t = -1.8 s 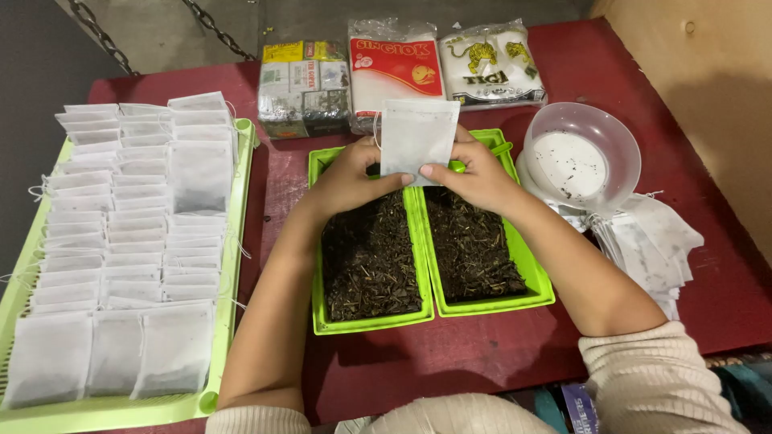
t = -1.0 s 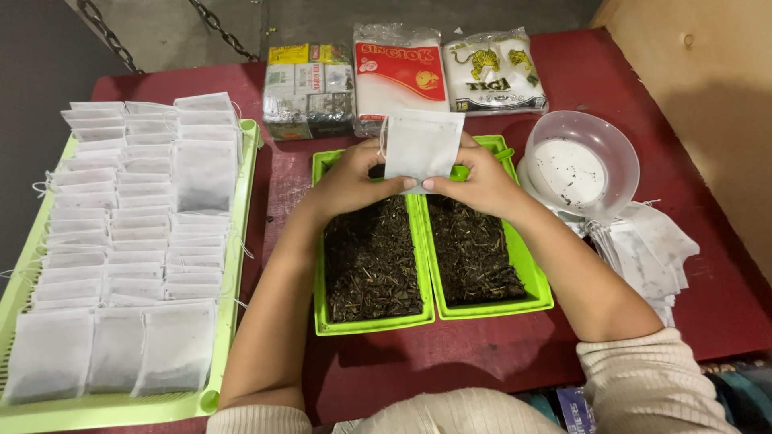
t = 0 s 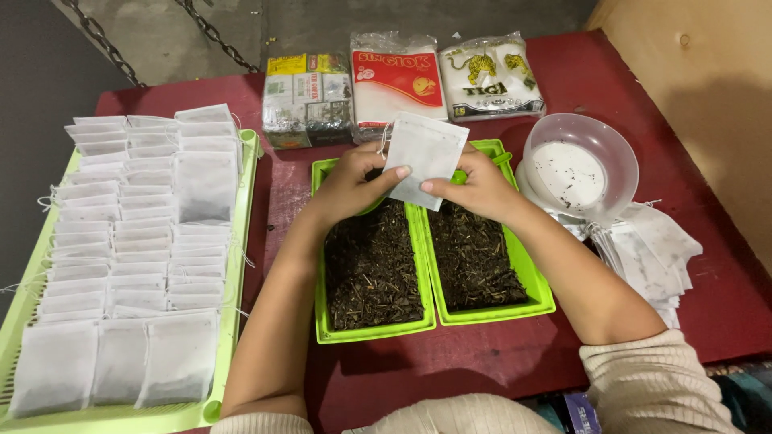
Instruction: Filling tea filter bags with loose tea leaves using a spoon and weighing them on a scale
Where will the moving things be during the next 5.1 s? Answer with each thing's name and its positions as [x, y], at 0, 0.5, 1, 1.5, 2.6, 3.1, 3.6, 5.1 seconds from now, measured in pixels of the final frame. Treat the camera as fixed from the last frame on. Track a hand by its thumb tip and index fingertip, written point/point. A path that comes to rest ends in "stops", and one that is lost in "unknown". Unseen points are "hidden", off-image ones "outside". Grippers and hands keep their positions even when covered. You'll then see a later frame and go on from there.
white tea filter bag: [423, 159] [423, 156] [420, 155] [460, 121] [571, 150] [561, 150] [561, 150] [542, 117]
left hand: [403, 176]/[396, 184] [414, 192]/[404, 181] [411, 196]/[409, 181] [385, 164]/[380, 161] [351, 155]/[346, 160] [351, 157]/[347, 164] [353, 158]/[349, 165] [476, 155]/[457, 95]
right hand: [424, 185]/[423, 184] [425, 182]/[424, 171] [424, 183]/[425, 169] [463, 153]/[463, 145] [605, 155]/[613, 147] [612, 148]/[619, 145] [606, 151]/[612, 148] [576, 107]/[583, 114]

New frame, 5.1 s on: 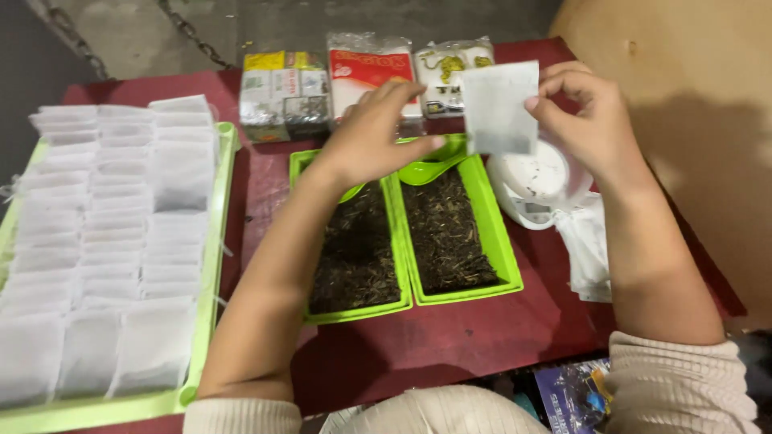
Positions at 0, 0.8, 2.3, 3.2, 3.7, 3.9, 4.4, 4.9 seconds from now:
white tea filter bag: [501, 108] [201, 168] [175, 195] [173, 201] stops
white tea filter bag: hidden hidden hidden hidden [593, 237] [591, 239] [622, 160] [395, 148]
left hand: [442, 143]/[424, 87] [191, 165]/[200, 151] [156, 200]/[130, 168] [345, 133]/[331, 105] [436, 174]/[427, 148] [431, 179]/[420, 153] [395, 176]/[389, 147] [375, 153]/[375, 150]
right hand: [531, 99]/[537, 106] [236, 167]/[243, 161] [195, 186]/[206, 175] [375, 173]/[382, 147] [604, 223]/[604, 222] [595, 234]/[596, 221] [654, 172]/[629, 171] [423, 149]/[415, 118]

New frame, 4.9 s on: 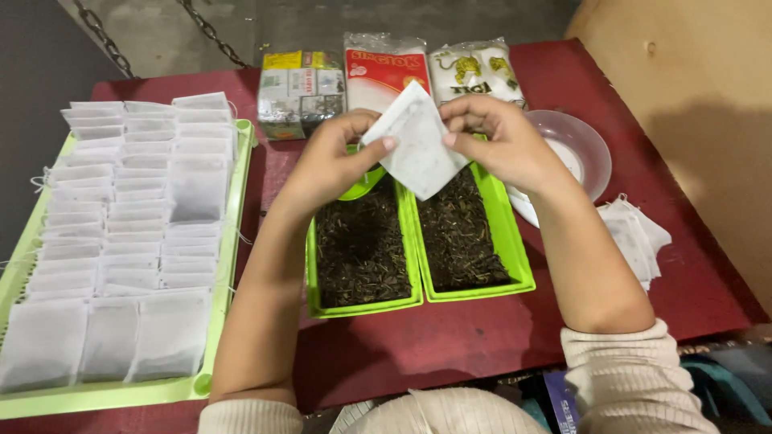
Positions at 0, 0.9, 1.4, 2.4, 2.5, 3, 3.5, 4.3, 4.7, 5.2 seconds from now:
white tea filter bag: [416, 141] [394, 168] [398, 179] [404, 180] [404, 174] [403, 172] [401, 177] [395, 173] [396, 168] [408, 181]
left hand: [396, 145]/[396, 142] [391, 161]/[404, 124] [390, 168]/[389, 166] [392, 175]/[391, 170] [393, 176]/[393, 170] [390, 168]/[387, 164] [390, 171]/[392, 167] [385, 168]/[387, 162] [386, 167]/[386, 160] [388, 177]/[393, 163]
right hand: [444, 143]/[436, 111] [416, 166]/[417, 161] [418, 167]/[418, 161] [413, 174]/[419, 166] [413, 174]/[422, 163] [415, 170]/[415, 161] [410, 157]/[410, 150] [435, 138]/[430, 137] [436, 154]/[436, 143] [424, 178]/[431, 168]

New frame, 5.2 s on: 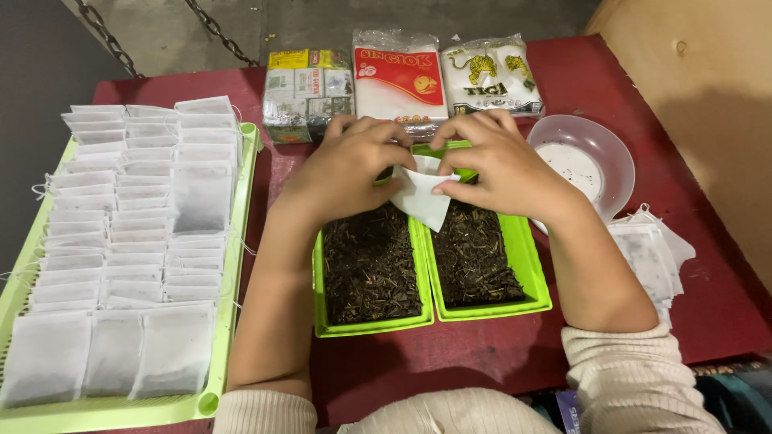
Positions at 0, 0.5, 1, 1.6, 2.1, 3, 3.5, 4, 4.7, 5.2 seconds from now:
white tea filter bag: [422, 194] [417, 184] [410, 196] [418, 200] [415, 142] [425, 170] [339, 128] [346, 129] [352, 131] [353, 131]
green plastic spoon: [367, 197] [367, 197] [367, 197] [367, 197] [367, 197] [367, 197] [367, 197] [382, 178] [379, 181] [383, 187]
left hand: [401, 189]/[406, 174] [406, 187]/[404, 179] [407, 185]/[409, 178] [416, 185]/[402, 182] [427, 181]/[429, 97] [420, 193]/[451, 117] [366, 127]/[336, 79] [374, 133]/[347, 89] [377, 137]/[356, 93] [378, 138]/[356, 93]
right hand: [439, 191]/[447, 180] [439, 186]/[437, 179] [431, 191]/[428, 181] [436, 198]/[445, 183] [447, 167]/[443, 166] [428, 171]/[432, 153] [417, 176]/[410, 141] [436, 154]/[420, 144] [425, 180]/[413, 177] [426, 175]/[414, 172]

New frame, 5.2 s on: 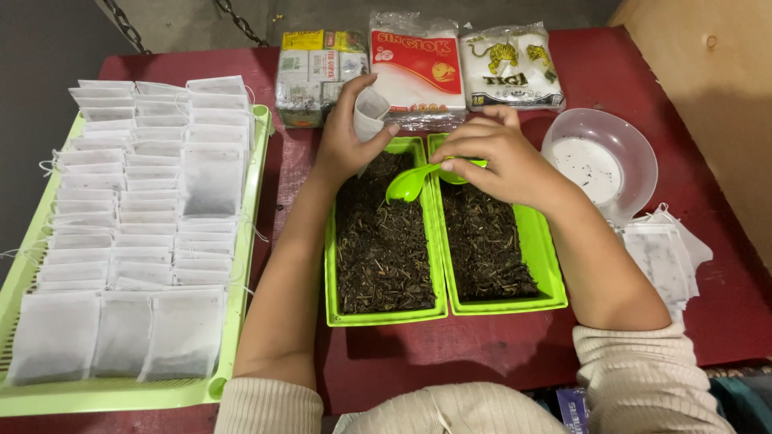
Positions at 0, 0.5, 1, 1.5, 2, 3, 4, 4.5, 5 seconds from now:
white tea filter bag: [369, 118] [371, 119] [368, 119] [397, 147] [404, 148] [356, 112] [364, 120] [390, 143] [398, 149]
green plastic spoon: [416, 178] [420, 183] [451, 131] [456, 115] [440, 122] [412, 195] [437, 155] [455, 111] [440, 111]
left hand: [395, 126]/[375, 78] [396, 128]/[377, 81] [394, 134]/[377, 82] [420, 168]/[428, 106] [423, 169]/[435, 102] [390, 118]/[366, 62] [395, 133]/[381, 74] [413, 168]/[422, 98] [414, 178]/[425, 110]
right hand: [444, 166]/[432, 163] [448, 147]/[439, 142] [505, 92]/[496, 85] [513, 84]/[506, 74] [474, 137]/[476, 130] [431, 182]/[426, 177] [487, 111]/[480, 102] [514, 82]/[513, 71] [476, 140]/[473, 133]

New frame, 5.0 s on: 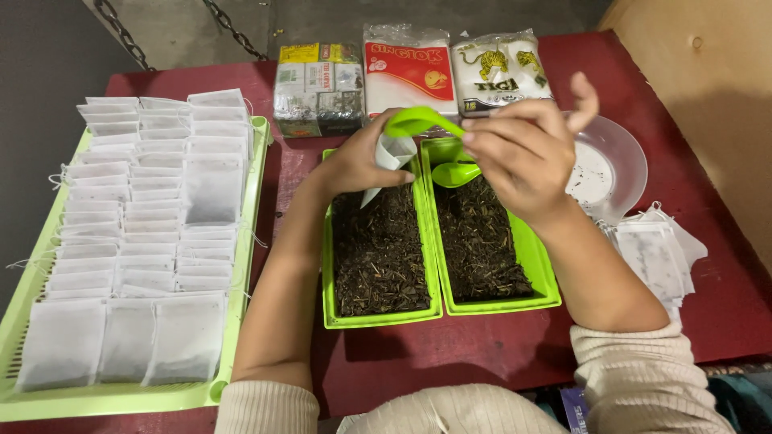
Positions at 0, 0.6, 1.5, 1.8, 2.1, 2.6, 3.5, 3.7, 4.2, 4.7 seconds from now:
white tea filter bag: [391, 157] [358, 130] [363, 128] [365, 129] [366, 129] [364, 131] [389, 158] [389, 159] [391, 163] [325, 134]
green plastic spoon: [425, 119] [405, 202] [409, 214] [410, 219] [412, 213] [424, 182] [447, 124] [443, 124] [436, 129] [411, 165]
left hand: [408, 184]/[415, 118] [388, 136]/[369, 87] [393, 137]/[375, 83] [395, 138]/[378, 86] [396, 139]/[379, 85] [394, 139]/[379, 87] [413, 181]/[417, 113] [416, 181]/[419, 114] [417, 185]/[420, 117] [312, 118]/[328, 63]
right hand: [460, 145]/[457, 139] [419, 186]/[415, 183] [429, 193]/[420, 186] [428, 200]/[423, 192] [431, 181]/[423, 172] [458, 143]/[452, 133] [501, 90]/[501, 81] [486, 104]/[493, 95] [477, 120]/[481, 119] [442, 137]/[440, 127]

